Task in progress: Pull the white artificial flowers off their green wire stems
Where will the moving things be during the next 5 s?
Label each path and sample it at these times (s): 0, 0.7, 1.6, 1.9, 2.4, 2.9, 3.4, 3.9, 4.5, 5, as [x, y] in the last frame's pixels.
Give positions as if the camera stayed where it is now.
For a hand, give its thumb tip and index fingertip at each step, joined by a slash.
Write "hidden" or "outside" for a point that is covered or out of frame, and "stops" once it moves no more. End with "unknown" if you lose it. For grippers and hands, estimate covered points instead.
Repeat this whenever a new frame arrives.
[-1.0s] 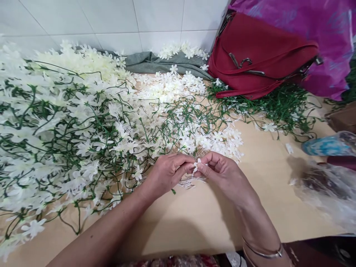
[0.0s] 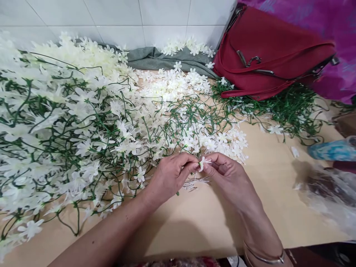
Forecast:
white artificial flower: hidden hidden [203, 164] [204, 163] [197, 157] [202, 158] [201, 158] [205, 159] [209, 166] [205, 164]
right hand: [200, 163]/[202, 167] [230, 153]/[227, 155] [205, 164]/[207, 164] [206, 162]/[205, 163] [210, 159]/[209, 160] [210, 161]/[212, 162] [205, 162]/[203, 166] [207, 163]/[208, 159] [211, 168]/[212, 171] [206, 166]/[210, 172]

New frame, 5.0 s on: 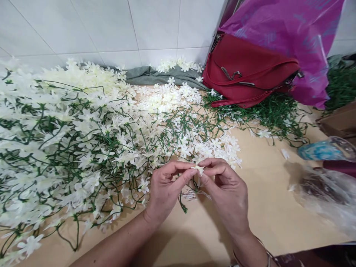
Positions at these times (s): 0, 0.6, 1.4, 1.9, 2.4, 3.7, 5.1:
green wire stem: [186, 190] [186, 190] [186, 190] [186, 190] [186, 190] [186, 190] [192, 161]
white artificial flower: [199, 170] [195, 164] [197, 163] [191, 160] [195, 162] [211, 166] [216, 161]
left hand: [195, 171]/[195, 169] [191, 169]/[192, 168] [192, 169]/[194, 169] [188, 160]/[188, 164] [194, 167]/[191, 170] [180, 163]/[188, 156] [182, 162]/[179, 168]
right hand: [200, 171]/[203, 177] [199, 170]/[199, 170] [199, 168]/[199, 170] [200, 168]/[199, 166] [199, 169]/[198, 168] [213, 167]/[217, 169] [214, 162]/[217, 160]

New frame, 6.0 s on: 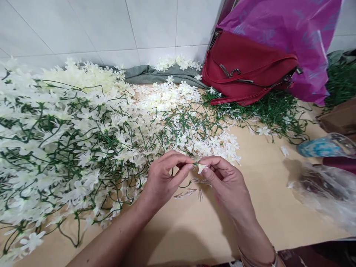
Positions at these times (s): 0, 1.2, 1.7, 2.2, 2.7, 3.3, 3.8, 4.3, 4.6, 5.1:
green wire stem: [194, 162] [188, 171] [188, 170] [188, 167] [182, 169] [166, 175] [172, 181] [177, 181] [180, 181] [180, 172]
white artificial flower: [201, 168] [190, 167] [193, 167] [191, 166] [184, 153] [149, 135] [177, 145] [190, 179] stops
left hand: [191, 164]/[194, 164] [188, 164]/[189, 169] [188, 164]/[190, 166] [187, 164]/[189, 168] [181, 155]/[182, 153] [155, 140]/[149, 145] [172, 146]/[174, 149] [182, 155]/[187, 154] [184, 172]/[190, 170] [187, 159]/[189, 160]
right hand: [200, 166]/[201, 166] [190, 165]/[192, 167] [192, 165]/[194, 162] [190, 165]/[191, 167] [181, 180]/[186, 168] [179, 184]/[175, 191] [203, 163]/[201, 165] [202, 165]/[202, 170] [205, 164]/[202, 165] [201, 164]/[199, 166]

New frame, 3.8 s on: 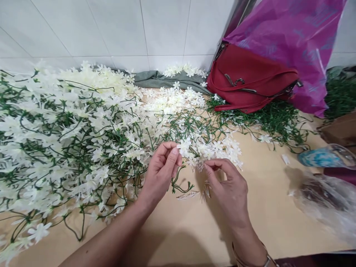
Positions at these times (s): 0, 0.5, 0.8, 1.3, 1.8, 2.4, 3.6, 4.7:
green wire stem: [178, 180] [181, 182] [183, 183] [185, 173] [192, 181] [191, 165] [190, 163] [192, 170]
white artificial flower: [184, 147] [194, 179] [193, 179] [192, 179] [199, 186] [197, 175] [197, 161] [202, 181]
white artificial flower: hidden hidden hidden [195, 162] [202, 169] [206, 168] [202, 175] [210, 170]
left hand: [180, 147]/[181, 150] [188, 157]/[192, 156] [188, 173]/[193, 172] [192, 160]/[194, 161] [199, 169]/[208, 166] [190, 159]/[191, 153] [183, 164]/[197, 157] [190, 161]/[193, 164]
right hand: [206, 166]/[204, 168] [206, 167]/[206, 173] [208, 167]/[206, 167] [205, 166]/[203, 168] [203, 171]/[202, 175] [206, 170]/[216, 176] [201, 176]/[199, 157] [209, 169]/[212, 171]

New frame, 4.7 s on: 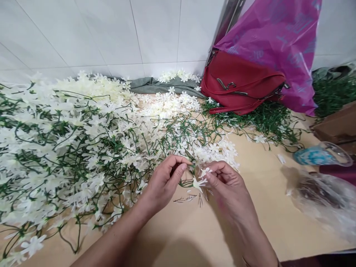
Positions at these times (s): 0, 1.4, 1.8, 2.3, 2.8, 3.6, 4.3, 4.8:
green wire stem: [188, 174] [189, 185] [190, 185] [189, 183] [191, 180] [192, 182] hidden hidden
white artificial flower: [198, 185] [201, 197] [200, 197] [199, 195] [199, 193] [201, 195] hidden hidden
white artificial flower: [205, 173] [200, 175] [197, 174] [195, 174] [195, 173] [197, 177] hidden hidden
left hand: [185, 165]/[189, 168] [194, 172]/[191, 176] [192, 172]/[190, 178] [192, 173]/[190, 179] [192, 173]/[190, 177] [195, 176]/[190, 177] [143, 162]/[142, 155] [133, 168]/[114, 153]
right hand: [204, 172]/[207, 174] [200, 173]/[205, 174] [197, 172]/[202, 175] [194, 172]/[199, 175] [194, 174]/[198, 172] [197, 183]/[199, 176] [198, 174]/[202, 175] [182, 185]/[179, 191]

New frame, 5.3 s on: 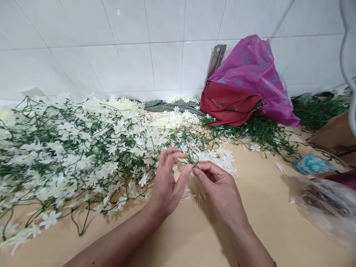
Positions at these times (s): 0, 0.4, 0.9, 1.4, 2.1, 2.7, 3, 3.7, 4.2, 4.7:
green wire stem: [192, 160] [189, 159] [190, 157] [193, 159] [197, 155] [189, 159] [184, 165] [161, 162] [182, 187] [185, 186]
left hand: [188, 166]/[188, 159] [185, 163]/[187, 165] [190, 165]/[190, 163] [183, 157]/[185, 163] [185, 155]/[185, 162] [179, 167]/[175, 169] [170, 160]/[171, 163] [154, 158]/[154, 162] [189, 208]/[197, 206] [191, 203]/[202, 198]
right hand: [192, 168]/[192, 171] [195, 162]/[202, 169] [189, 164]/[194, 167] [191, 162]/[197, 167] [200, 158]/[206, 163] [193, 163]/[202, 167] [191, 166]/[190, 165] [188, 166]/[189, 175] [209, 153]/[207, 152] [203, 161]/[204, 164]

